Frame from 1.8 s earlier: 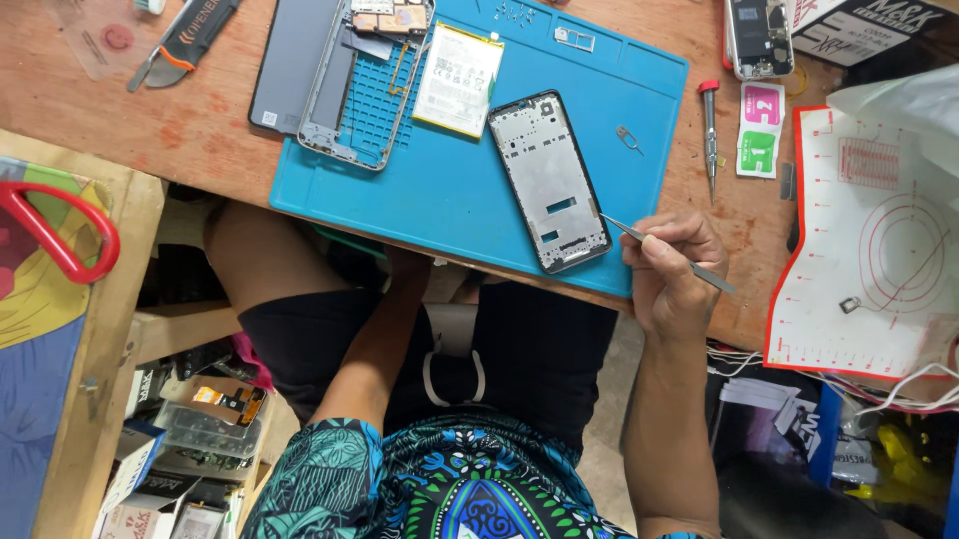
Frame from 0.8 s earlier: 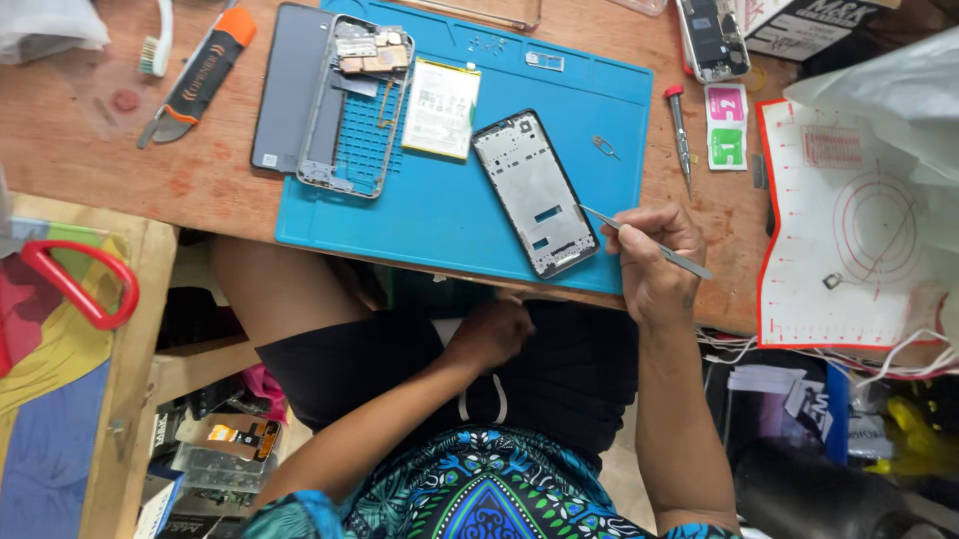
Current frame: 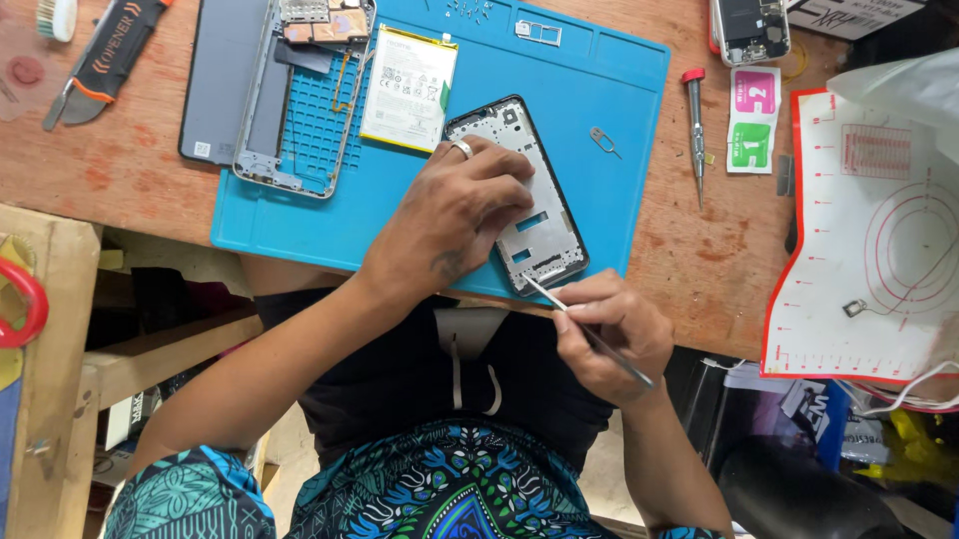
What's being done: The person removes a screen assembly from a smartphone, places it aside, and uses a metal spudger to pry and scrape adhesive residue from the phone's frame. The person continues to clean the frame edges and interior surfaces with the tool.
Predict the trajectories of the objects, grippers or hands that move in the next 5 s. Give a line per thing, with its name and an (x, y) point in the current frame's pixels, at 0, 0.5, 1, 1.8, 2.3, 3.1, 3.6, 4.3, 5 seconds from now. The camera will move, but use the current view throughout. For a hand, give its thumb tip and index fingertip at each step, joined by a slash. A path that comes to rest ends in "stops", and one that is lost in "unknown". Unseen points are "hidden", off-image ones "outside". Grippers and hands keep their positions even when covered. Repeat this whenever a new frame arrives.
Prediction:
flat metal spudger: (589, 331) (634, 326) (625, 317) (602, 279) (601, 270) (580, 233) (583, 235) (573, 221) (598, 235)
left hand: (516, 215)/(522, 208) (522, 217)/(532, 202) (563, 273)/(554, 187) (561, 271)/(545, 193) stops
right hand: (559, 310)/(582, 309) (607, 297)/(628, 302) (604, 287)/(622, 295) (587, 248)/(600, 261) (580, 235)/(595, 243) (567, 203)/(581, 210) (571, 209)/(586, 216) (555, 199)/(568, 200) (576, 217)/(592, 212)

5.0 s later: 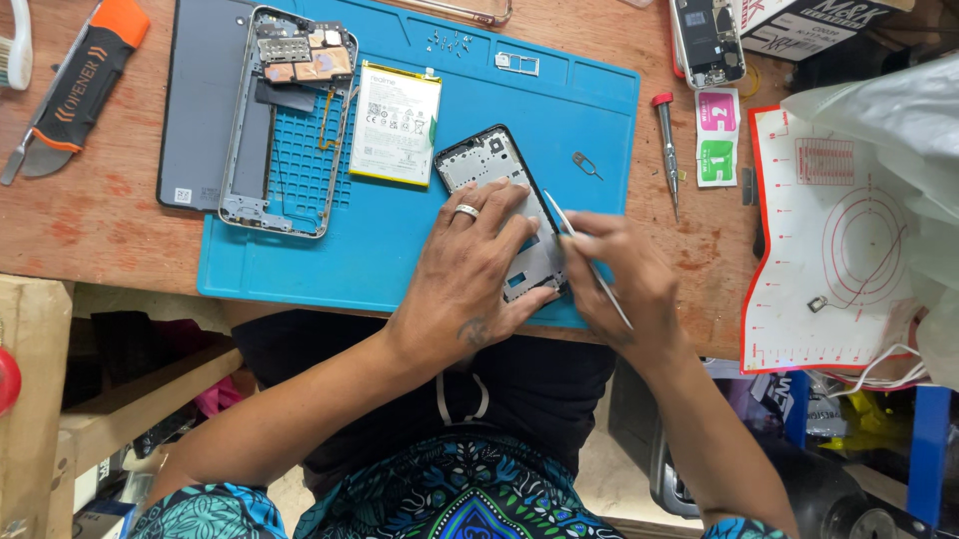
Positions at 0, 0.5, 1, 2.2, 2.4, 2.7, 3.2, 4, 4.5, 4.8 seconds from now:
flat metal spudger: (587, 259) (602, 312) (589, 286) (584, 276) (579, 272) (578, 278) (564, 245) (572, 254) (592, 293) (609, 336)
right hand: (564, 242)/(580, 238) (581, 288)/(599, 294) (570, 263)/(585, 268) (565, 257)/(576, 260) (562, 252)/(575, 258) (562, 254)/(575, 261) (547, 226)/(560, 232) (552, 231)/(566, 237) (577, 265)/(590, 272) (594, 308)/(608, 320)

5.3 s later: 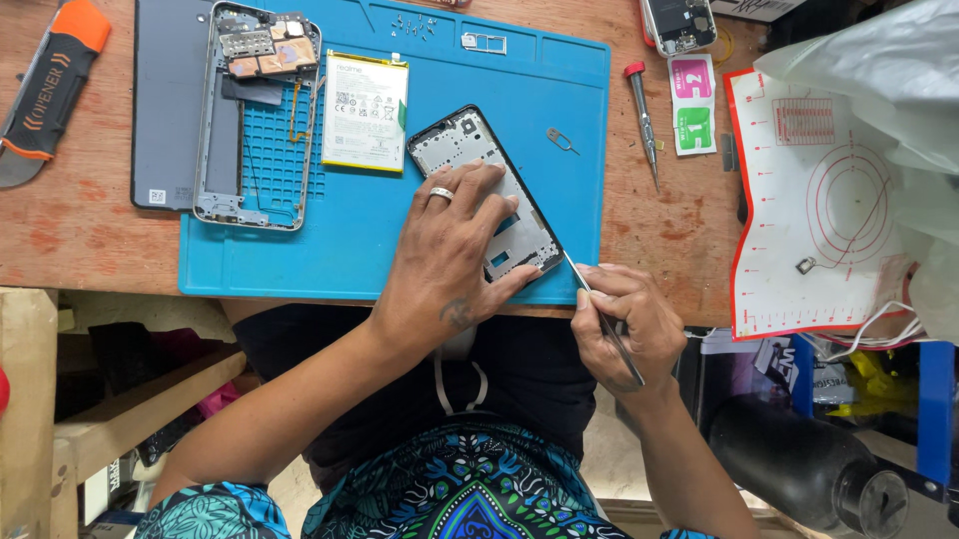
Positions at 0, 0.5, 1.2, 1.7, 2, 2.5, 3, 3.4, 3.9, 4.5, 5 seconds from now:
flat metal spudger: (604, 317) (602, 317) (587, 301) (589, 304) (590, 307) (591, 308) (616, 305) (579, 269) (541, 202) (542, 200) (535, 202)
right hand: (582, 287)/(600, 298) (582, 283)/(598, 299) (571, 271)/(584, 288) (574, 276)/(586, 293) (576, 281)/(587, 296) (576, 278)/(587, 294) (591, 272)/(604, 283) (562, 243)/(578, 254) (523, 184)/(538, 183) (523, 181)/(535, 180) (517, 182)/(530, 180)

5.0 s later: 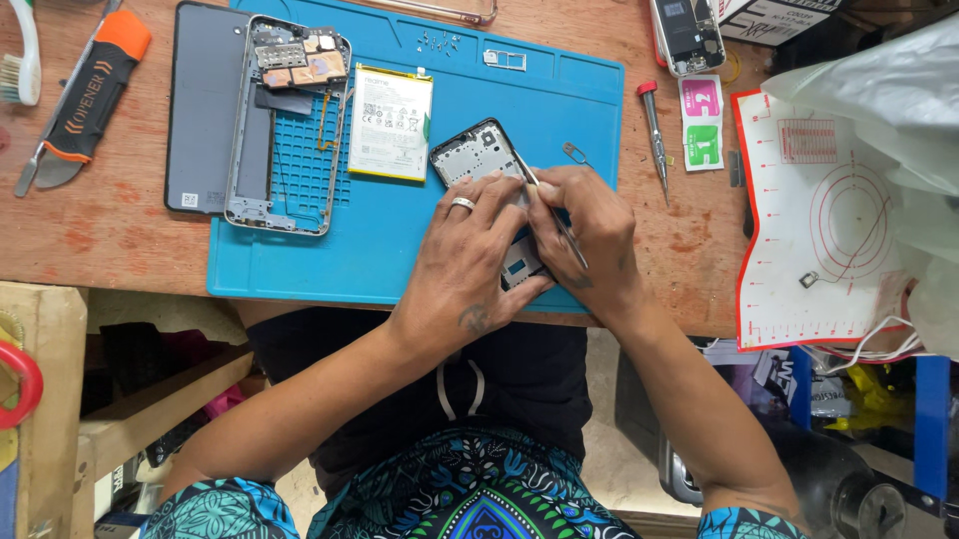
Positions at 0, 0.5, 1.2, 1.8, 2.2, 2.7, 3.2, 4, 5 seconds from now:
black phone frame with silver plate: (501, 208) (501, 209) (501, 206) (501, 206) (500, 206) (500, 209) (501, 209) (501, 209) (509, 230)
flat metal spudger: (551, 211) (545, 210) (549, 212) (547, 199) (561, 220) (545, 193) (575, 177) (572, 169) hidden
left hand: (543, 286)/(526, 210) (540, 288)/(522, 211) (539, 285)/(521, 209) (542, 283)/(522, 209) (540, 284)/(521, 208) (543, 286)/(515, 211) (540, 285)/(518, 212) (534, 275)/(520, 219) (530, 215)/(524, 202)
right hand: (534, 192)/(548, 190) (529, 197)/(539, 192) (535, 195)/(540, 189) (528, 179)/(540, 177) (543, 200)/(556, 201) (525, 172)/(543, 177) (547, 151)/(558, 158) (548, 151)/(561, 150) (612, 345)/(617, 348)

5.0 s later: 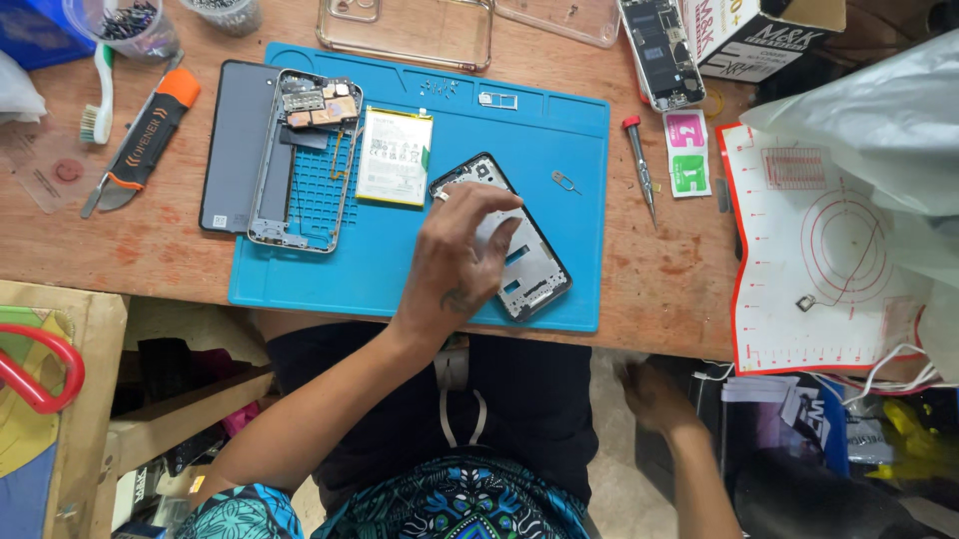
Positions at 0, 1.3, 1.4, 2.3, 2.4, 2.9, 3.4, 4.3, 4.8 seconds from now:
black phone frame with silver plate: (501, 237) (503, 234) (504, 232) (497, 229) (488, 240) (474, 226) (487, 202) stops
flat metal spudger: hidden hidden hidden (551, 214) (542, 223) (590, 185) (544, 204) (614, 242) (581, 333)
left hand: (520, 223)/(514, 210) (526, 257)/(532, 220) (522, 275)/(536, 260) (494, 243)/(419, 171) (492, 224)/(428, 156) (467, 182)/(445, 141) (488, 168)/(473, 107) (482, 167)/(462, 109) (485, 169)/(463, 111)
right hand: (618, 369)/(624, 373) (683, 459)/(646, 471) (709, 422)/(656, 403) (549, 231)/(540, 219) (545, 241)/(534, 230) (584, 197)/(579, 194) (535, 221)/(529, 157) (596, 247)/(593, 220) (581, 329)/(573, 319)

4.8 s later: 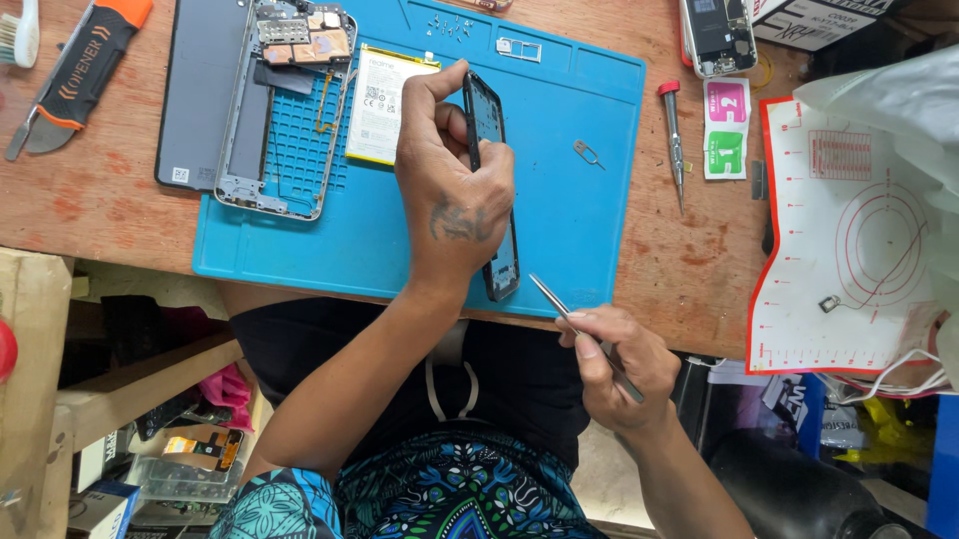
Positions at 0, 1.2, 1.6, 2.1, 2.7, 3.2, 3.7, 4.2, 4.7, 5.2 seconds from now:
black phone frame with silver plate: (491, 184) (502, 182) (509, 178) (507, 177) (513, 170) stops
flat metal spudger: (586, 337) (572, 338) (561, 340) (568, 346) (576, 324) (554, 325) (552, 339) (565, 329) (567, 335) (554, 324)
left hand: (489, 146)/(465, 72) (507, 145)/(483, 71) (515, 150)/(489, 61) (513, 213)/(476, 84) (507, 207)/(485, 74) (514, 207)/(481, 76) (519, 201)/(484, 65) (518, 201)/(484, 74) stops
right hand: (586, 332)/(578, 321) (569, 327)/(564, 318) (540, 330)/(556, 327) (547, 326)/(561, 330) (557, 313)/(567, 314) (536, 311)/(546, 316) (534, 323)/(545, 326) (548, 313)/(562, 323) (548, 312)/(567, 324) (538, 311)/(547, 307)

